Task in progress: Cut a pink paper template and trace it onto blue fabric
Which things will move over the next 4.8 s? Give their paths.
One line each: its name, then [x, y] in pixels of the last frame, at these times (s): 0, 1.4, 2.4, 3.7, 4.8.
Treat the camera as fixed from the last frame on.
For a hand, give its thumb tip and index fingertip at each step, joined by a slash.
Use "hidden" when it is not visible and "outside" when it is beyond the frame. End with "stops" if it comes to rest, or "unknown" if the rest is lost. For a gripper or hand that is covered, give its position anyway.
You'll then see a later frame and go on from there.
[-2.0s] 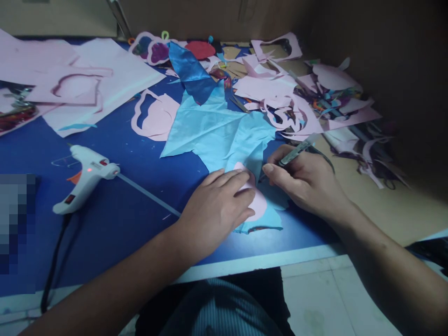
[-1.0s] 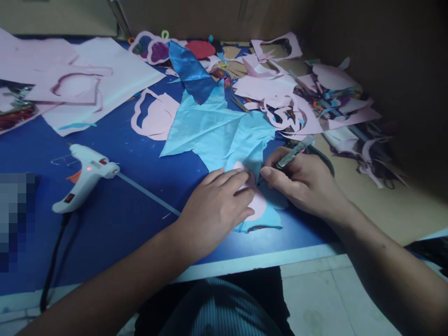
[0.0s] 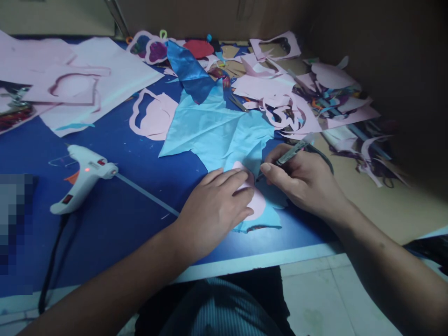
gray marker pen: [285, 158] [298, 177] [286, 250] [274, 242] [311, 184]
left hand: [251, 208]/[251, 196] [250, 208]/[251, 199] [248, 205]/[251, 196] [250, 197]/[252, 198] [250, 201]/[252, 196]
right hand: [262, 166]/[269, 179] [270, 181]/[275, 190] [272, 231]/[260, 221] [276, 232]/[254, 221] [286, 186]/[283, 197]

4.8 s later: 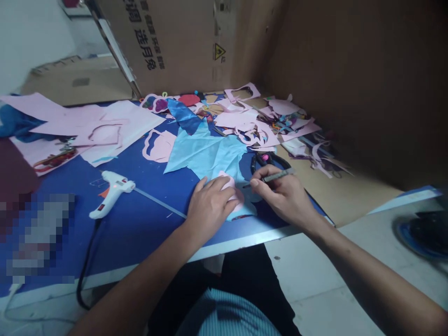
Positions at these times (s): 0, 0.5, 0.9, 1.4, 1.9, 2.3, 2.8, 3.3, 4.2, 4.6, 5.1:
gray marker pen: [268, 178] [260, 178] [260, 177] [259, 178] [262, 179] [258, 175] [255, 176] [256, 176] [258, 177] [259, 179] [265, 181]
right hand: [252, 181]/[254, 191] [246, 179]/[249, 186] [246, 180]/[249, 186] [244, 181]/[248, 188] [247, 183]/[252, 189] [245, 181]/[250, 187] [242, 182]/[247, 188] [242, 181]/[248, 188] [243, 182]/[248, 188] [244, 183]/[249, 190] [249, 185]/[254, 192]

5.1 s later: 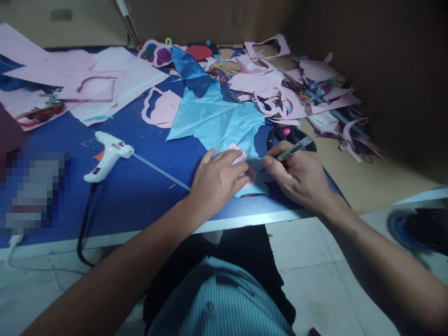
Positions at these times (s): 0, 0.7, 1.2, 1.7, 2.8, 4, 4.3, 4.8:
gray marker pen: [286, 155] [281, 154] [282, 153] [287, 165] [285, 169] [284, 169] [283, 169] [289, 166]
right hand: [264, 159]/[268, 167] [261, 159]/[266, 167] [261, 157]/[266, 165] [264, 166]/[270, 178] [262, 170]/[269, 186] [262, 170]/[268, 184] [263, 170]/[268, 184] [265, 166]/[271, 180]

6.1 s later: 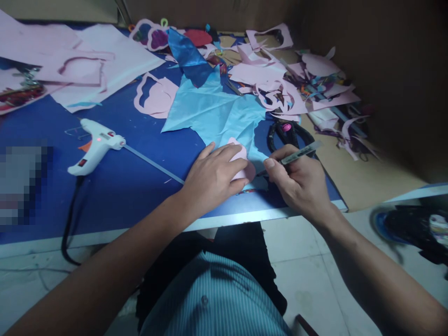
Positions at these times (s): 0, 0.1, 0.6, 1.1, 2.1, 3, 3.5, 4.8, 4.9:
gray marker pen: [288, 160] [287, 159] [292, 156] [286, 152] [298, 165] [289, 160] [289, 164] [293, 175] [291, 176]
right hand: [265, 159]/[270, 171] [266, 159]/[269, 170] [268, 156]/[271, 166] [262, 155]/[270, 167] [272, 163]/[273, 169] [266, 160]/[269, 165] [267, 163]/[269, 168] [269, 173]/[273, 179] [269, 174]/[273, 180]

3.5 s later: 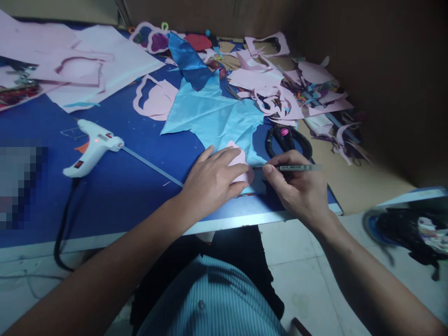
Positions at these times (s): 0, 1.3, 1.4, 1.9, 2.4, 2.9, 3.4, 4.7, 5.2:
gray marker pen: [287, 168] [291, 179] [289, 180] [291, 185] [295, 178] [288, 165] [289, 161] [282, 157] [285, 161]
right hand: [265, 166]/[267, 171] [268, 176]/[271, 182] [268, 177]/[271, 183] [267, 181]/[270, 187] [269, 177]/[273, 184] [265, 168]/[271, 178] [267, 163]/[273, 171] [260, 159]/[264, 165] [264, 162]/[268, 168]

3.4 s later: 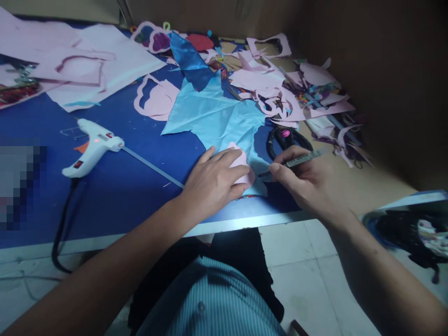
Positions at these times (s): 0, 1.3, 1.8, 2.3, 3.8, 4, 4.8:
gray marker pen: [292, 163] [284, 159] [287, 163] [291, 171] [292, 169] [297, 163] [282, 149]
right hand: [268, 164]/[275, 173] [262, 161]/[266, 167] [266, 164]/[270, 170] [269, 171]/[273, 176] [268, 171]/[273, 181] [271, 165]/[276, 173] [261, 150]/[262, 157]

